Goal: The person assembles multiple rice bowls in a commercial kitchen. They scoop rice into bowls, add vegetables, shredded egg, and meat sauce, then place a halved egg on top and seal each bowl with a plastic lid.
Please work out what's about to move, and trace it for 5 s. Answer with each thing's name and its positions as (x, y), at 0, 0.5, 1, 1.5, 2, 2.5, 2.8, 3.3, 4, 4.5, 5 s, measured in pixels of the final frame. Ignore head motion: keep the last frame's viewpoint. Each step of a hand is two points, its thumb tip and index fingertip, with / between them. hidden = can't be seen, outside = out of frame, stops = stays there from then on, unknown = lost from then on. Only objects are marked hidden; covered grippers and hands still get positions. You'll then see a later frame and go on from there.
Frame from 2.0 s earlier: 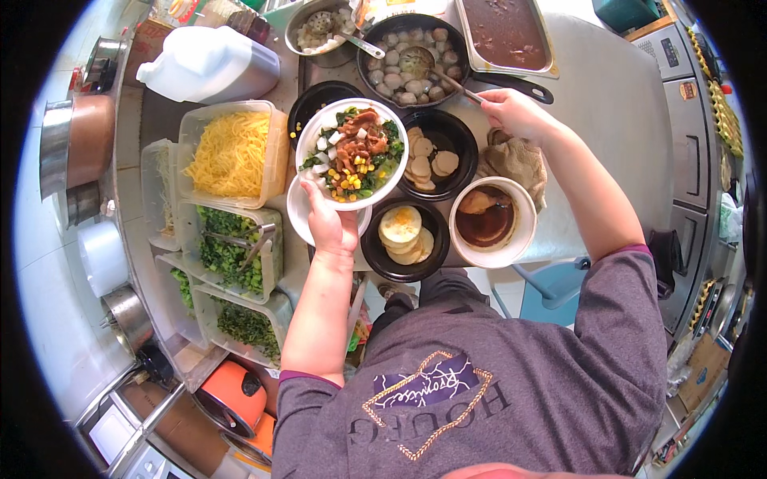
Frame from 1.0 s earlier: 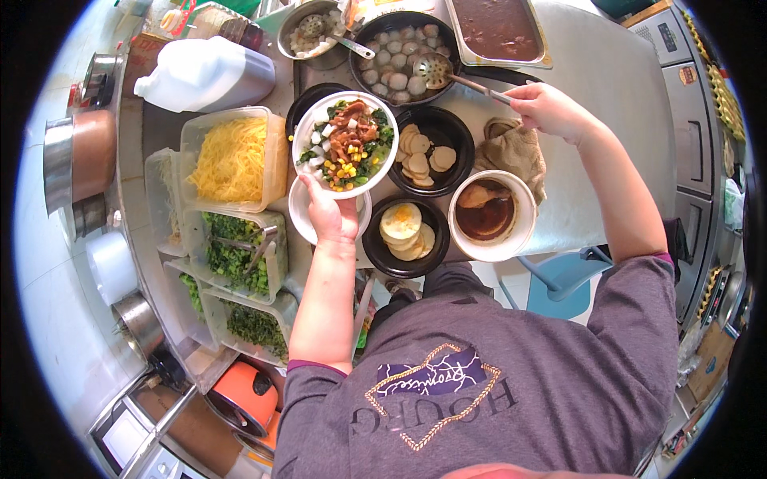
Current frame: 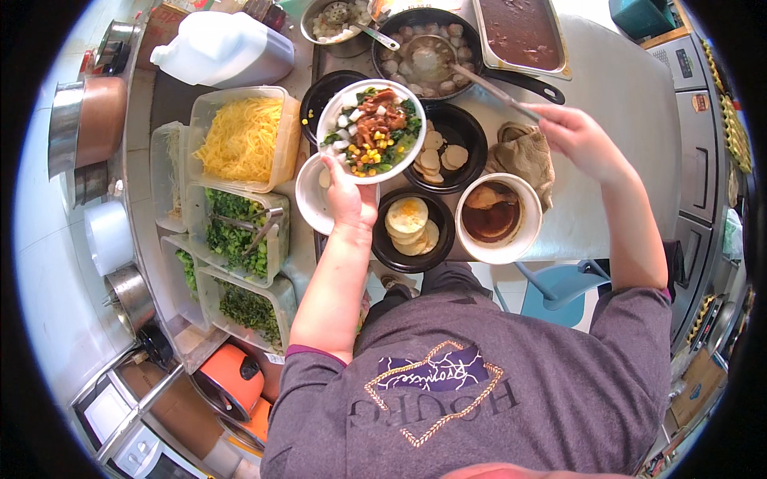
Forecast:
white bowl of vegetables and meat: (372, 131) (354, 148) (325, 190) (299, 252) (308, 386) (345, 416) (328, 402) (321, 404) (311, 416) (318, 394) (406, 448)
slotted metal ladle: (467, 74) (476, 74) (479, 85) (479, 85) hidden hidden hidden hidden hidden hidden hidden
meatball: (424, 57) (354, 137) (328, 179) (315, 297) (312, 375) hidden hidden hidden hidden hidden hidden
pale round food slices: (454, 157) (454, 157) (447, 156) (272, 313) (320, 397) (353, 422) (333, 407) (322, 411) (317, 421) (324, 400) (412, 446)
clear plastic lid: hidden hidden hidden hidden (108, 243) (76, 210) (270, 360) (322, 398) (310, 415) (317, 394) (406, 448)
paper order receipt: hidden hidden (292, 358) (292, 358) (292, 358) (292, 358) (292, 358) (292, 358) (286, 354) (367, 428) (429, 449)
left hand: (323, 156)/(342, 139) (307, 178)/(326, 155) (289, 224)/(306, 200) (282, 278)/(297, 249) (317, 410)/(311, 387) (360, 433)/(352, 419) (334, 418)/(333, 404) (323, 406)/(318, 406) (325, 414)/(312, 410) (362, 433)/(358, 419) (430, 453)/(416, 445)
right hand: (538, 125)/(520, 110) (490, 113)/(480, 90) (451, 143)/(450, 135) (288, 273)/(276, 268) (96, 240)/(94, 232) (77, 203)/(74, 195) (246, 354)/(231, 342) (311, 388)/(300, 384) (314, 361)/(298, 359) (314, 384)/(306, 376) (392, 443)/(395, 439)

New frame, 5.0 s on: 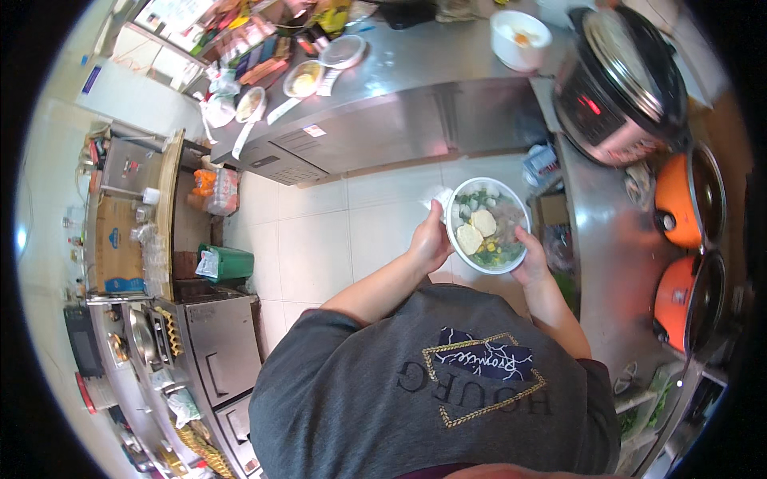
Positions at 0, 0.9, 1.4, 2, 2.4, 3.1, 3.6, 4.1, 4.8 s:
white bowl of vegetables and meat: (488, 225) (443, 71) (406, 55) stops
pale round food slices: (477, 231) (443, 79) hidden hidden hidden hidden hidden hidden hidden
clear plastic lid: (488, 224) (442, 69) (405, 53) stops
paper order receipt: (439, 201) (450, 97) hidden hidden hidden hidden hidden hidden hidden
left hand: (436, 200)/(464, 204) (279, 141)/(270, 139) (210, 130)/(226, 129) (212, 147)/(220, 150) (217, 154)/(221, 156) (225, 140)/(222, 135) (268, 117)/(263, 99) (583, 57)/(612, 48) unknown
right hand: (513, 230)/(505, 217) (457, 62)/(463, 63) (289, 74)/(289, 65) (255, 72)/(253, 69) (257, 63)/(254, 60) (241, 60)/(239, 57) (364, 186)/(368, 185) (513, 316)/(521, 314) (618, 338)/(623, 337)

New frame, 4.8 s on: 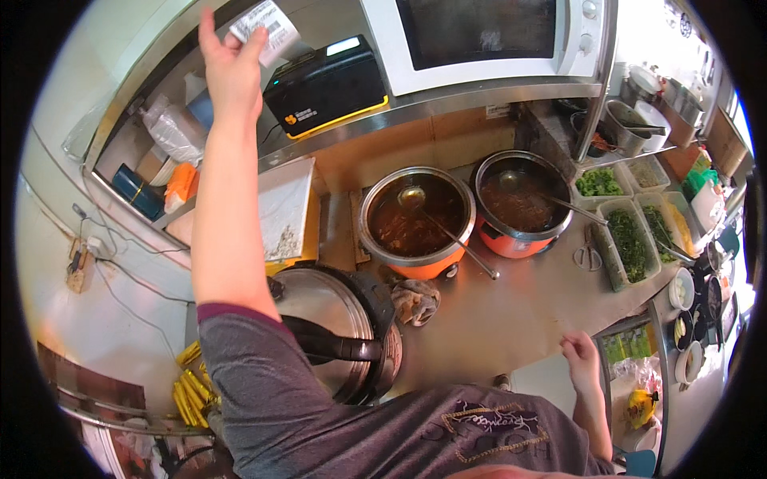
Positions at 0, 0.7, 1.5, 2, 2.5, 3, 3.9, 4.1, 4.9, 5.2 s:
paper order receipt with barcode: (266, 31) (496, 356) (528, 362) (518, 322) (533, 333) (517, 311) (587, 286) (608, 304) hidden hidden
paper receipt copy: hidden (532, 362) (534, 343) (547, 323) hidden hidden hidden hidden hidden hidden
metal tongs: (675, 251) (675, 251) (675, 251) (675, 251) (675, 251) (675, 251) (692, 255) (681, 263) (690, 369) (694, 381)
left hand: (265, 30)/(215, 15) (466, 340)/(441, 307) (451, 329)/(463, 308) (502, 324)/(488, 303) (509, 325)/(508, 314) (491, 292)/(479, 270) (576, 296)/(568, 280) (621, 293)/(616, 278) (666, 320)/(660, 314) (662, 317)/(658, 312)
right hand: (566, 344)/(565, 337) (577, 376)/(575, 374) (530, 355)/(521, 344) (546, 317)/(536, 313) (526, 345)/(523, 308) (518, 336)/(514, 324) (699, 273)/(700, 262) (681, 290)/(684, 272) (686, 395)/(693, 381) (691, 401)/(691, 397)

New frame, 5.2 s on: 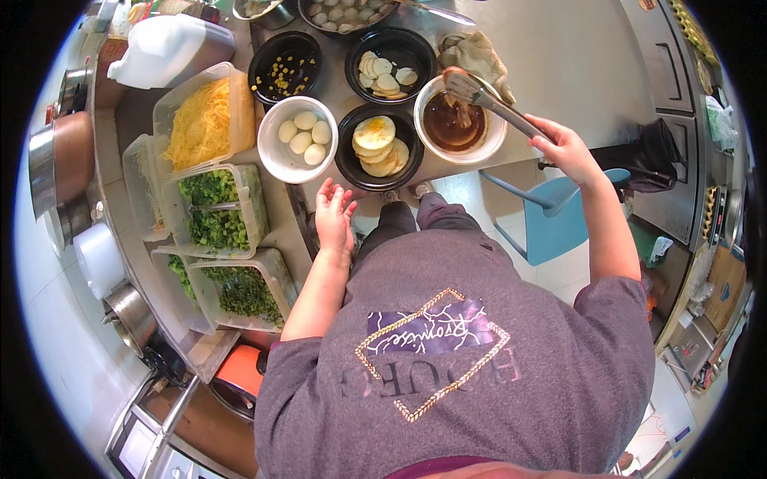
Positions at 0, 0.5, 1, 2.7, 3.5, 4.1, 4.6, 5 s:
metal tongs: (497, 105) (502, 117) (462, 41) hidden hidden hidden hidden hidden
sauced piece of meat: (458, 87) (466, 104) (419, 45) hidden hidden hidden hidden hidden
white bowl with brown sauce: (460, 119) (460, 119) (460, 119) (580, 218) (652, 295) (665, 269) (654, 260) (637, 270)
left hand: (338, 189)/(331, 179) (330, 204)/(326, 195) (324, 209)/(322, 201) (446, 202)/(447, 192) (578, 249)/(572, 245) (622, 223)/(615, 219) (636, 216)/(630, 212) (648, 197)/(641, 193)
right hand: (534, 140)/(526, 118) (537, 144)/(524, 136) (512, 76)/(501, 63) (580, 242)/(572, 231) (644, 305)/(641, 304) (654, 266)/(654, 269) (643, 264)/(645, 263) (629, 281)/(623, 277)

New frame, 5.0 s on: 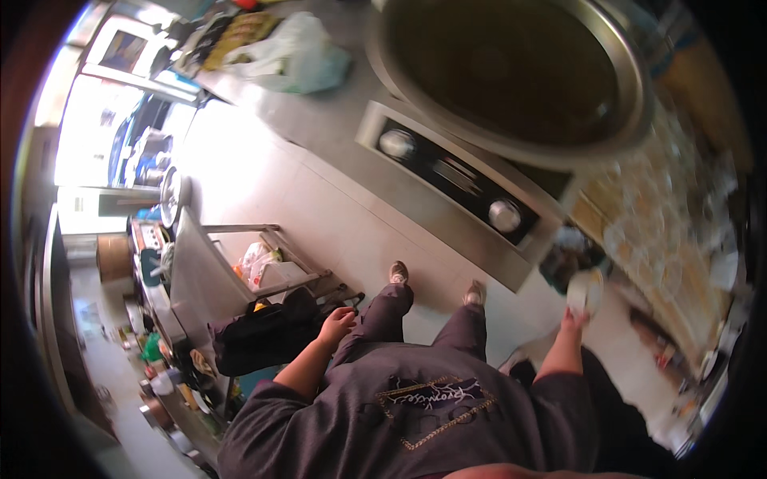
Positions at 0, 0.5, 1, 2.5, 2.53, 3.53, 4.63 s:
white bowl with brown sauce: (585, 292) (405, 248) (213, 160) (200, 52) stops
cleaver with black handle: hidden (187, 53) (187, 53) (202, 47) (202, 47) (180, 41) (180, 43)
printed plastic bag of chicken: hidden hidden hidden (151, 37) (151, 37) (187, 25) (179, 27)
left hand: (352, 312)/(354, 309) (289, 232)/(295, 232) (217, 196)/(223, 195) (138, 89)/(139, 88) (140, 84)/(141, 84) (184, 28)/(186, 27) (179, 21)/(179, 22)
right hand: (588, 311)/(581, 308) (426, 260)/(429, 258) (239, 152)/(244, 154) (209, 63)/(212, 53) (209, 63)/(213, 53) (179, 57)/(182, 53) (181, 61)/(184, 58)

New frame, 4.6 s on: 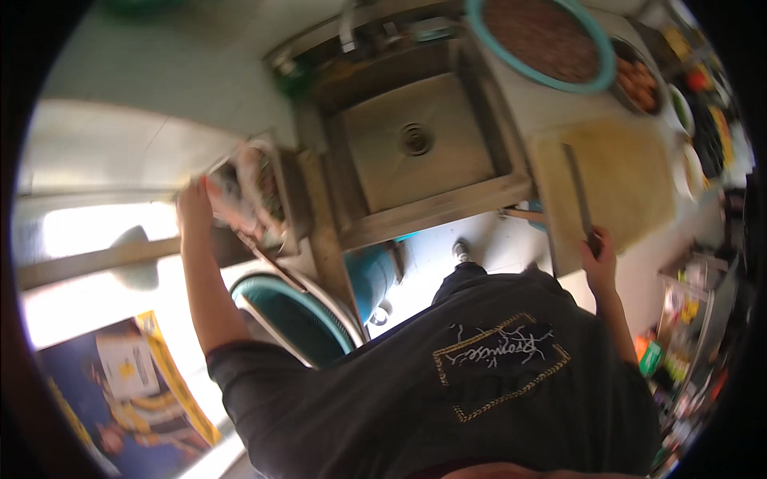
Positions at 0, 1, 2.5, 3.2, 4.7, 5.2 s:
cleaver with black handle: (579, 195) (719, 174) (699, 173) (692, 177) (649, 160) (649, 160)
printed plastic bag of chicken: (246, 192) (581, 171) (628, 167) (635, 175) (639, 182) (617, 172)
left hand: (204, 181)/(197, 187) (584, 136)/(564, 122) (619, 144)/(605, 144) (632, 163)/(620, 168) (632, 187)/(616, 182) (598, 133)/(580, 140)
right hand: (583, 243)/(590, 228) (666, 191)/(671, 158) (678, 195)/(678, 179) (677, 204)/(678, 188) (633, 199)/(638, 183) (620, 201)/(622, 195)

